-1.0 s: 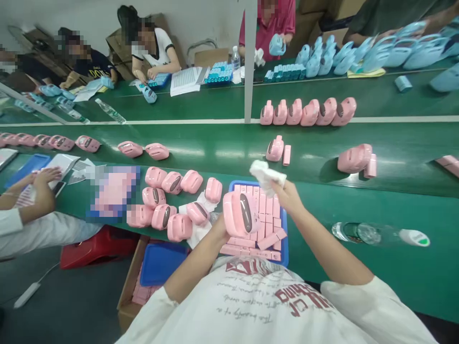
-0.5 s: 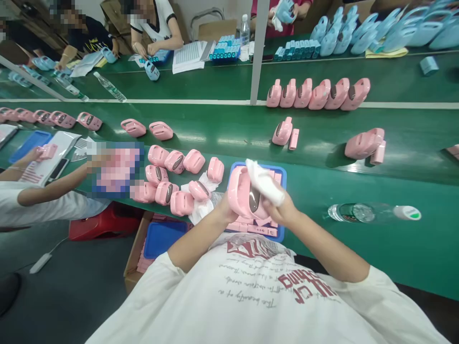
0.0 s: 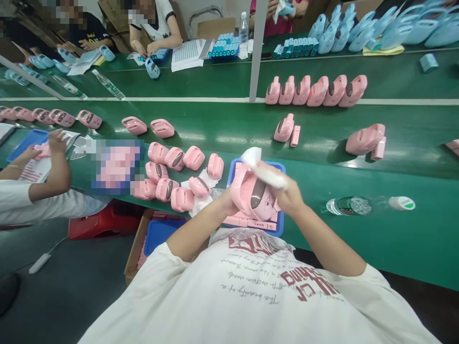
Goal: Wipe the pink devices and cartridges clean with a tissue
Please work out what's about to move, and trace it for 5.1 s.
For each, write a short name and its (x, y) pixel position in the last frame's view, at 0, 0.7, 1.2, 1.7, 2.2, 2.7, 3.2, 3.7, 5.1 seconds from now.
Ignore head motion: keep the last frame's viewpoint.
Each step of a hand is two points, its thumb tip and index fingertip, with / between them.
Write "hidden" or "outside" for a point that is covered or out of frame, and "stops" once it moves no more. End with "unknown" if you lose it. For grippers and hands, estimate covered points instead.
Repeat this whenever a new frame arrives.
pink device with handle and dark window: hidden hidden hidden (255, 206) (263, 190) (261, 183) (291, 197) (312, 178) (315, 176)
white tissue: (264, 169) (244, 203) (242, 205) (263, 178) (273, 165) (277, 177) (313, 184) (332, 176) (289, 200)
pink rectangular cartridge: hidden hidden hidden hidden hidden hidden hidden (271, 201) (267, 189)
right hand: (276, 189)/(257, 175) (254, 206)/(241, 206) (251, 219)/(239, 218) (260, 183)/(252, 185) (273, 170)/(268, 170) (261, 197)/(266, 183) (298, 185)/(301, 184) (326, 173)/(325, 176) (289, 194)/(282, 185)

